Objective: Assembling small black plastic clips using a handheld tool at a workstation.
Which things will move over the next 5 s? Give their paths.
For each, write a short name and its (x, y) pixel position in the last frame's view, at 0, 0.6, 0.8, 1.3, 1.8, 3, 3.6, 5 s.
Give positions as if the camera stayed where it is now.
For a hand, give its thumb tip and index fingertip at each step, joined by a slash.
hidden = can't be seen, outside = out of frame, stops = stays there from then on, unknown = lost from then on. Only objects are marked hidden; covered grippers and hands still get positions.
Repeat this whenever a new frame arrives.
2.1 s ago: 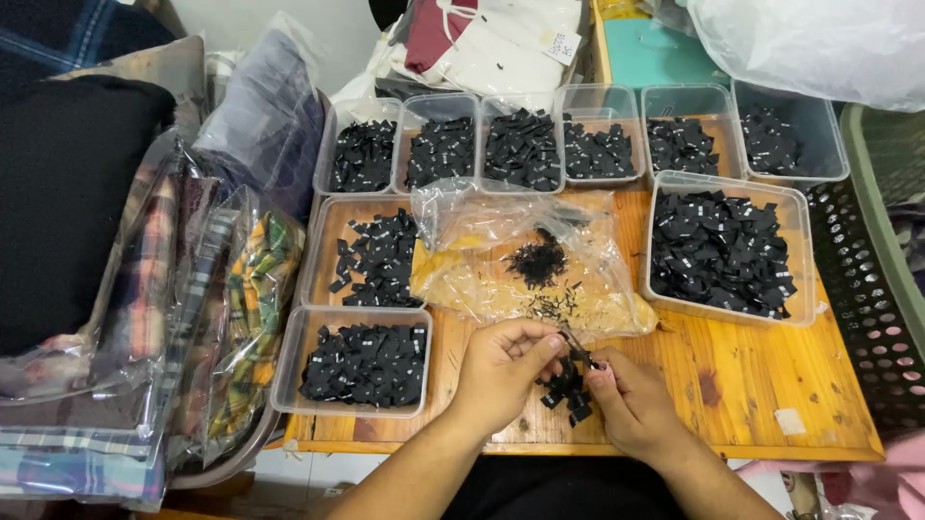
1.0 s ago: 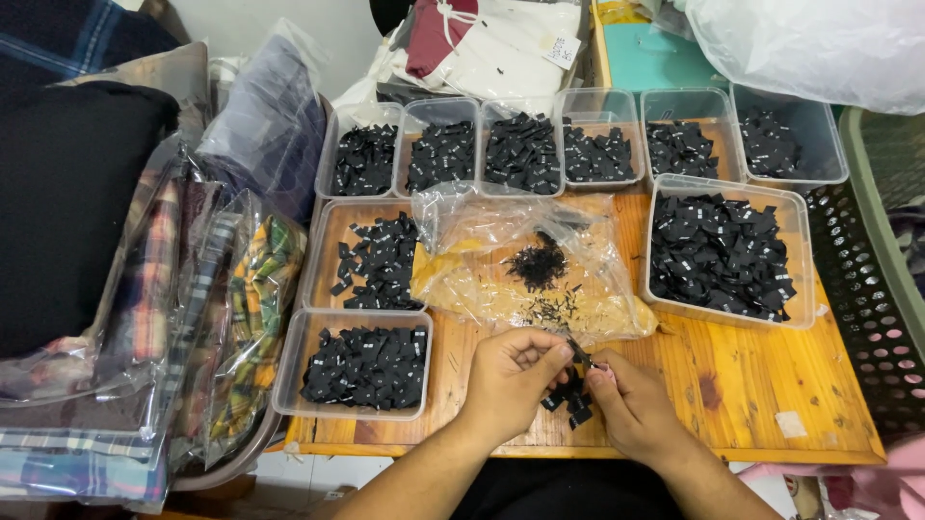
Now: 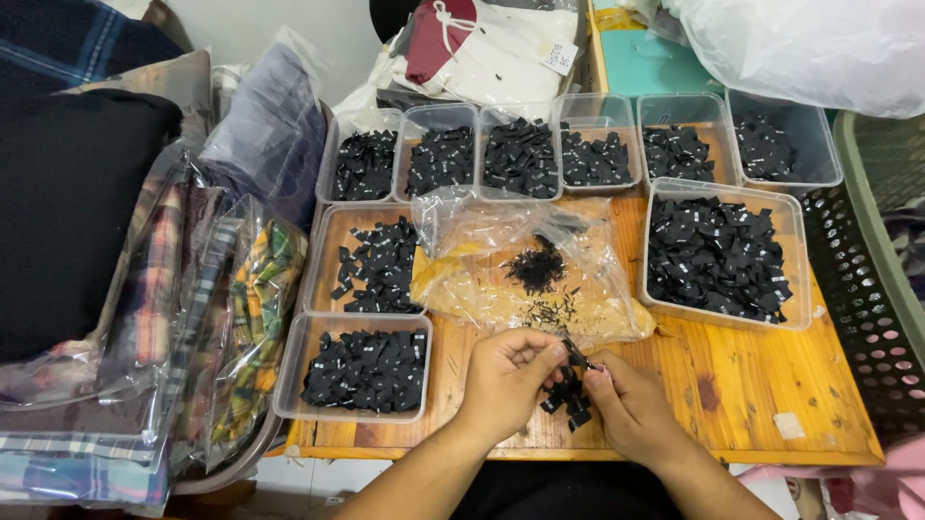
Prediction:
small black tag piece: (564, 342) (564, 343) (564, 343) (560, 336) (562, 340) (564, 344) (549, 328) (566, 329)
left hand: (563, 351)/(568, 351) (564, 349)/(567, 352) (564, 349)/(566, 353) (559, 344)/(565, 344) (562, 346)/(565, 351) (564, 350)/(566, 354) (547, 342)/(555, 321) (561, 330)/(562, 318)

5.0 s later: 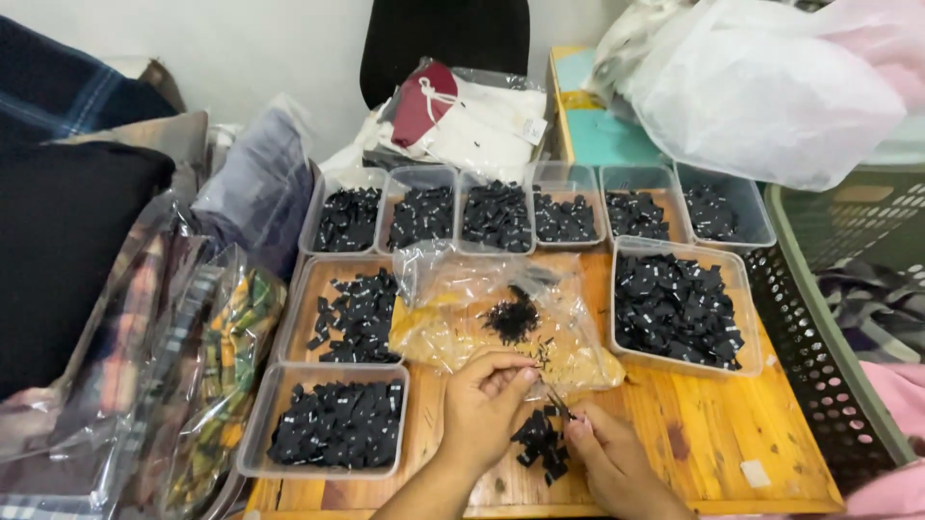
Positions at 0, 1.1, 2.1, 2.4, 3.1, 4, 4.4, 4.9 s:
left hand: (534, 375)/(535, 363) (534, 375)/(524, 373) (538, 381)/(545, 385) (544, 385)/(547, 388) (546, 389)/(549, 390) stops

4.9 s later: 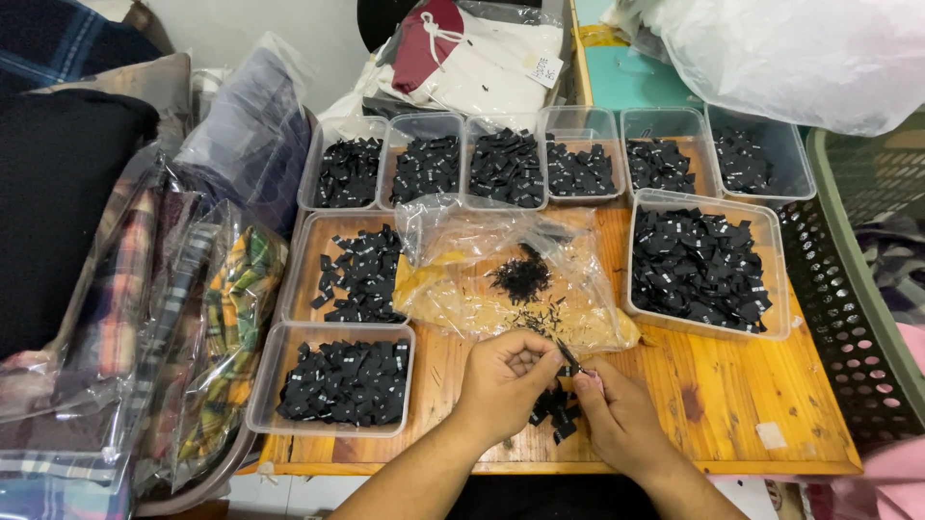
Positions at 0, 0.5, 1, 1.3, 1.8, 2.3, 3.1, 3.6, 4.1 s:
small metal thread snips: (572, 361) (574, 360) (590, 350) stops
small black tag piece: (559, 347) (559, 346) (545, 339) (547, 339) (533, 347) hidden hidden hidden hidden
left hand: (561, 357)/(563, 360) (562, 355)/(563, 359) (534, 332)/(553, 337) (538, 339)/(553, 332) (519, 346)/(540, 338) (402, 310)/(417, 299) (504, 412)/(522, 397) (521, 402)/(529, 389) (524, 396)/(529, 387)
right hand: (580, 377)/(590, 406) (580, 374)/(584, 400) (597, 367)/(594, 396) stops

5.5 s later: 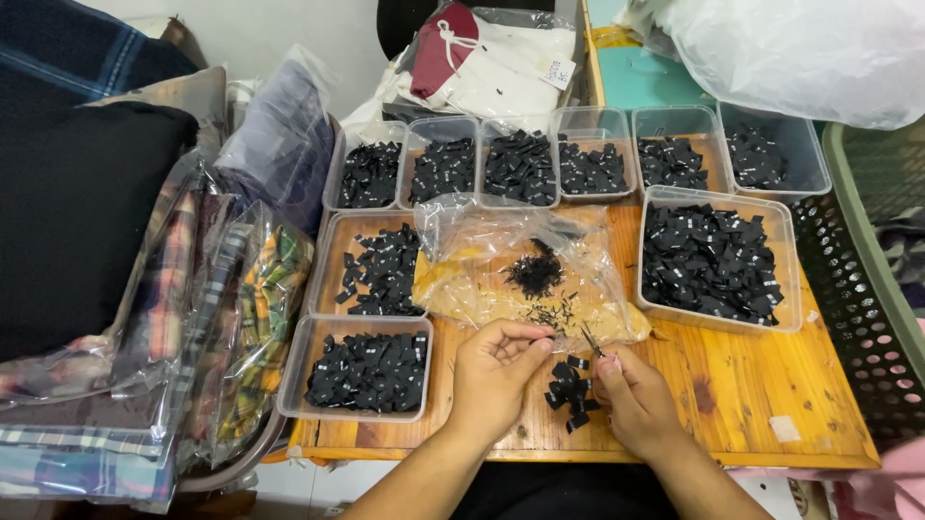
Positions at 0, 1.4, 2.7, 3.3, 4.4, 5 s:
small metal thread snips: (594, 345) (576, 356) (578, 355) (579, 357) (591, 346) (595, 343)
small black tag piece: (555, 337) (554, 336) (562, 336) (562, 338) (554, 327) (553, 310)
left hand: (551, 347)/(546, 333) (552, 342)/(540, 322) (561, 342)/(543, 320) (562, 346)/(545, 319) (552, 333)/(558, 317) (549, 319)/(550, 301)

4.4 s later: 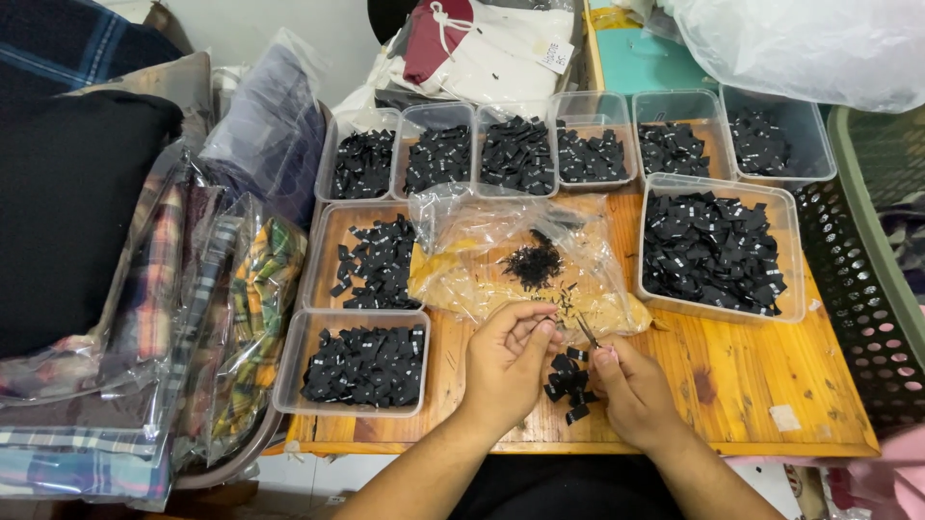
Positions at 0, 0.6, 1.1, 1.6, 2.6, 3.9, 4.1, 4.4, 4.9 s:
small metal thread snips: (591, 337) (595, 334) (571, 313) (572, 320) stops
small black tag piece: (554, 319) (552, 301) (543, 305) (549, 297) (551, 306) stops
left hand: (551, 325)/(558, 309) (548, 310)/(549, 293) (533, 297)/(545, 297) (544, 304)/(549, 292) (549, 312)/(555, 314) stops
right hand: (601, 353)/(598, 379) (604, 350)/(601, 378) (581, 327)/(573, 357) (581, 337)/(576, 365) stops

